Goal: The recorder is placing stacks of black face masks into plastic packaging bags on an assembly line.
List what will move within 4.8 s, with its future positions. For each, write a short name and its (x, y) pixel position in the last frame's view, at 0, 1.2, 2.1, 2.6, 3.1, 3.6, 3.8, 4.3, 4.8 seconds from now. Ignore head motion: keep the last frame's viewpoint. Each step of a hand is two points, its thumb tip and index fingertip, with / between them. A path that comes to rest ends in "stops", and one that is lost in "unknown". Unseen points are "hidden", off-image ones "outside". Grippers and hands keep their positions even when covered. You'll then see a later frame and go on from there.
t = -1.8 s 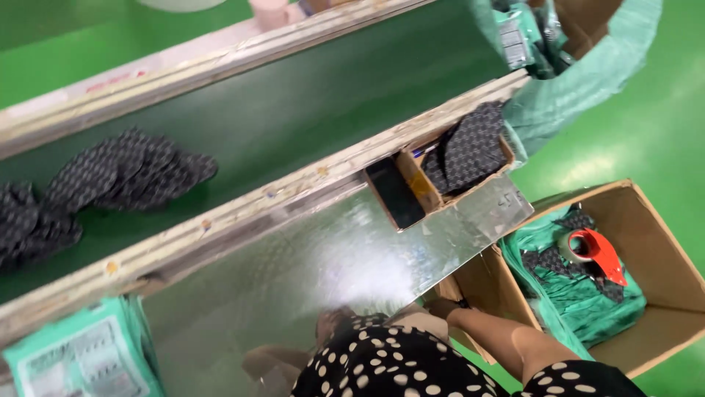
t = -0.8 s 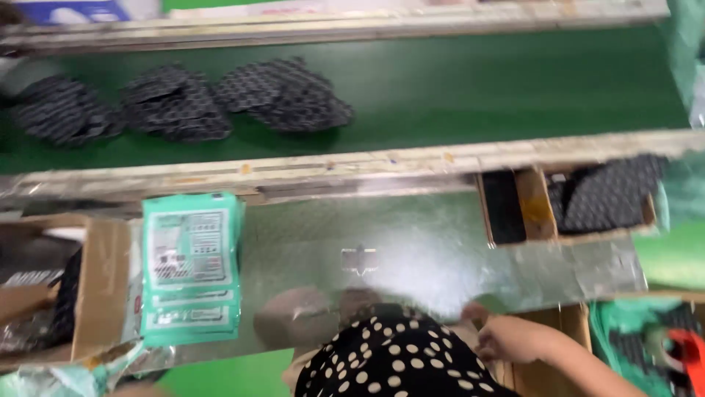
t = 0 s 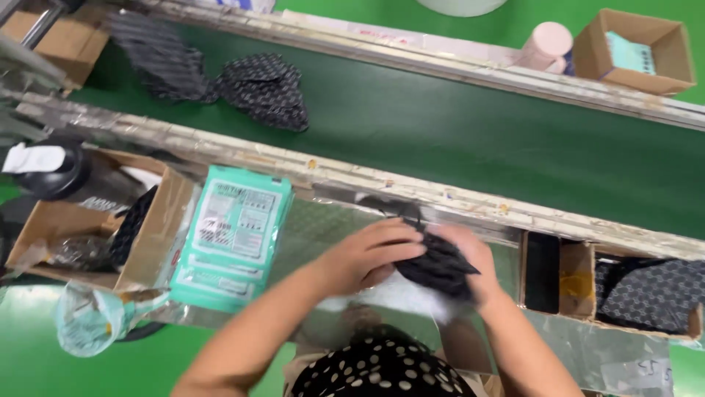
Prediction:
stack of black patterned masks: (436, 262) (392, 274) (396, 272) (416, 251) (406, 255) (400, 255) (385, 295) (384, 297) (384, 288)
teal plastic packaging bag: (237, 221) (235, 226) (276, 229) (339, 249) (374, 273) (372, 276) (376, 288) (390, 286) (394, 276)
left hand: (384, 273)/(424, 256) (279, 213)/(285, 201) (302, 234)/(301, 226) (375, 278)/(376, 253) (368, 241)/(364, 234) (364, 238)/(362, 233) (395, 267)/(392, 263) (393, 270)/(388, 262) (389, 259)/(382, 256)
right hand: (442, 259)/(446, 224) (391, 290)/(388, 268) (397, 282)/(394, 252) (388, 280)/(385, 268) (396, 287)/(392, 266) (402, 275)/(395, 277) (385, 303)/(378, 291) (402, 282)/(402, 259) (401, 276)/(404, 272)

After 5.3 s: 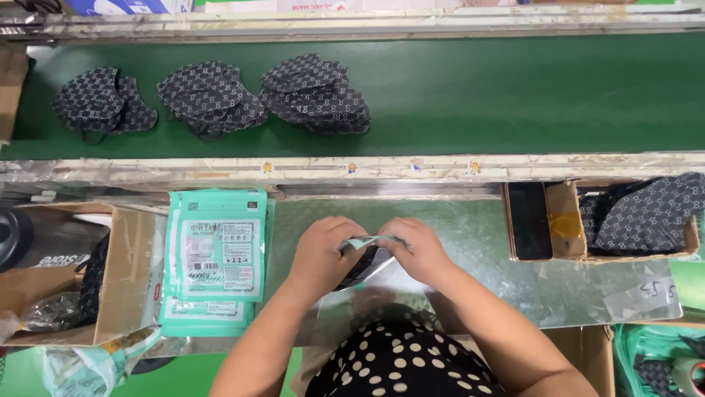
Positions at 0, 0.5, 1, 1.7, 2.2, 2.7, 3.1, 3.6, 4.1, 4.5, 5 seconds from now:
stack of black patterned masks: (361, 266) (380, 229) (605, 84) (605, 84) (605, 84) (605, 84) (605, 84) (605, 84) hidden hidden hidden
stack of black patterned masks: (314, 96) (314, 96) (383, 143) (369, 258) (377, 250) (381, 252) (392, 221) (387, 242) (371, 244) (368, 276) (360, 282)
teal plastic packaging bag: (363, 259) (390, 232) (591, 87) (591, 87) (591, 87) (591, 87) (591, 87) (591, 87) hidden hidden hidden
teal plastic packaging bag: (218, 245) (218, 245) (218, 245) (218, 245) (212, 250) (204, 247) (312, 234) (319, 257) (332, 280) (353, 269) (346, 287)
left hand: (361, 249)/(362, 239) (366, 198)/(359, 169) (370, 175)/(391, 149) (350, 268)/(352, 221) (236, 212)/(227, 202) (226, 216)/(215, 217) (328, 276)/(330, 266) (330, 242)/(309, 208) (331, 240)/(325, 237) (368, 246)/(374, 241) (364, 253)/(359, 249)
right hand: (381, 246)/(381, 238) (434, 231)/(439, 231) (427, 217)/(464, 194) (375, 279)/(377, 238) (381, 269)/(377, 259) (390, 262)/(390, 245) (381, 243)/(382, 230) (364, 273)/(362, 253) (368, 277)/(358, 255) (367, 276)/(368, 273) (377, 251)/(374, 251)

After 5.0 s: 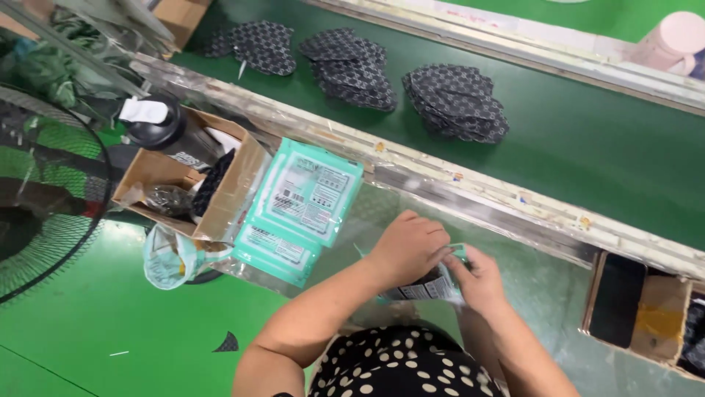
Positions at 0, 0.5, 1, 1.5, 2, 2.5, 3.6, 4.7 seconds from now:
stack of black patterned masks: (422, 281) (455, 233) outside stops
stack of black patterned masks: (455, 103) (455, 103) (479, 120) (452, 264) (453, 262) (449, 260) (483, 225) (426, 272)
teal plastic packaging bag: (422, 276) (470, 231) outside stops
teal plastic packaging bag: (308, 192) (308, 192) (308, 192) (308, 192) (313, 192) (314, 197) (397, 210) (436, 268)
left hand: (446, 253)/(441, 248) (457, 210)/(455, 188) (466, 143)/(480, 132) (432, 266)/(437, 215) (326, 164)/(322, 155) (326, 174)/(324, 156) (401, 254)/(415, 247) (434, 247)/(426, 239)
right hand: (446, 260)/(442, 258) (515, 255)/(510, 251) (517, 242)/(553, 221) (436, 291)/(460, 244) (460, 278)/(451, 262) (453, 282)/(450, 262) (462, 236)/(471, 216) (448, 261)/(457, 245)

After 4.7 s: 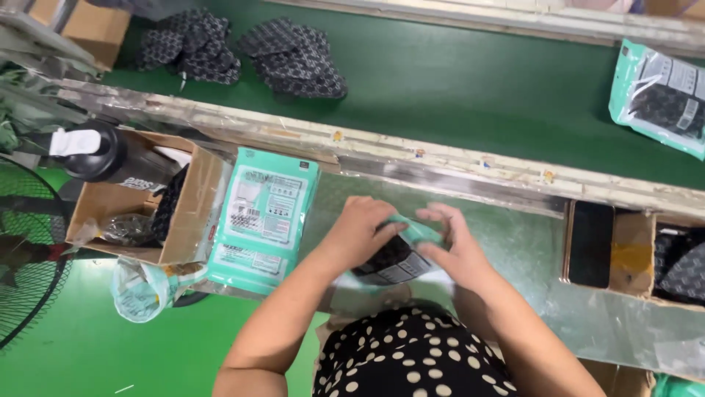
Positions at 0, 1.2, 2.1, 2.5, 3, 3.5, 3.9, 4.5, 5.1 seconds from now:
stack of black patterned masks: (388, 257) (646, 115) stops
stack of black patterned masks: (294, 58) (405, 68) (425, 237) (427, 250) (437, 238) (450, 225) (389, 268) (399, 265) (555, 151)
stack of black patterned masks: (189, 47) (189, 47) (189, 47) (189, 47) (189, 47) (189, 47) (189, 47) (189, 47) (275, 60)
teal plastic packaging bag: (397, 251) (652, 107) stops
teal plastic packaging bag: (268, 201) (268, 201) (268, 201) (262, 201) (291, 202) (376, 216) (378, 266) (401, 260) (540, 148)
left hand: (402, 227)/(393, 220) (430, 113)/(410, 53) (407, 242)/(404, 181) (306, 183)/(308, 175) (318, 196)/(310, 190) (405, 241)/(403, 220) (404, 225)/(410, 224) (412, 233)/(409, 227) (342, 105)/(297, 52)
right hand: (423, 237)/(429, 219) (494, 223)/(490, 211) (425, 248)/(428, 227) (426, 257)/(422, 229) (425, 248)/(427, 228) (422, 244)/(422, 222) (416, 262)/(408, 249) (423, 237)/(420, 231) (517, 208)/(503, 196)

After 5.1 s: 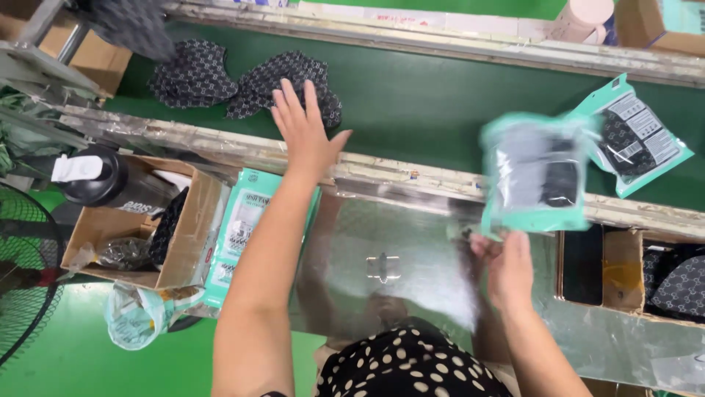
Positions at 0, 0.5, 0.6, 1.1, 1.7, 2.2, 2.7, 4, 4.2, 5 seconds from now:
stack of black patterned masks: (551, 176) outside stops
stack of black patterned masks: (284, 88) (437, 178) (448, 203) (503, 228) (526, 310) (495, 278) (465, 248) (419, 250) (425, 260) (433, 258)
teal plastic packaging bag: (536, 173) (685, 153) stops
teal plastic packaging bag: (251, 218) (251, 218) (251, 218) (251, 218) (251, 218) (251, 218) (251, 218) (251, 218) (251, 218) (278, 217)
left hand: (348, 130)/(307, 82) (420, 224)/(441, 207) (427, 245)/(451, 230) (388, 201)/(386, 195) (480, 274)/(496, 273) (460, 250)/(470, 238) (433, 267)/(440, 210) (399, 264)/(397, 206) (394, 265)/(413, 226) (295, 196)/(286, 192)
right hand: (517, 231)/(503, 219) (459, 222)/(463, 188) (456, 230)/(453, 198) (510, 240)/(525, 219) (540, 324)/(544, 298) outside (466, 272)/(488, 223) (420, 272)/(436, 230) (425, 271)/(442, 223) (437, 275)/(433, 255)

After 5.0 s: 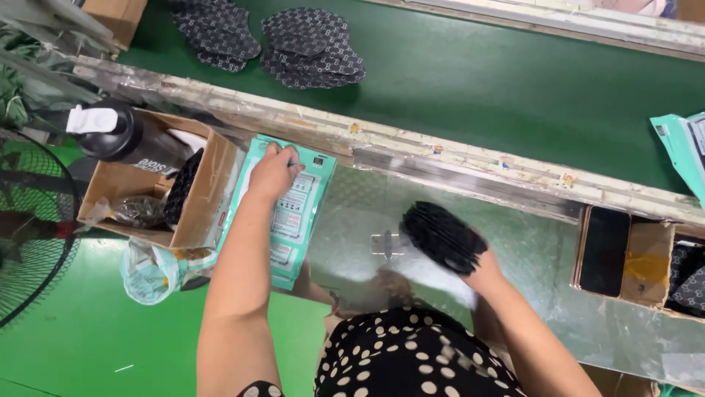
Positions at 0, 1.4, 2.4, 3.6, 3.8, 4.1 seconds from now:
stack of black patterned masks: (443, 237) (425, 268) (426, 267) outside stops
stack of black patterned masks: (311, 49) (311, 49) (311, 49) (518, 221) (443, 217) (446, 226)
teal plastic packaging bag: (284, 192) (408, 259) (430, 258) outside stops
left hand: (302, 168)/(293, 164) (434, 229)/(437, 229) (433, 238)/(431, 229) (458, 235)/(504, 218) (425, 240)/(420, 178) (423, 260)/(425, 179)
right hand: (446, 255)/(443, 234) (419, 268)/(419, 261) (441, 240)/(439, 235) (503, 223)/(527, 192) (447, 249)/(479, 198) (445, 245)/(493, 196)

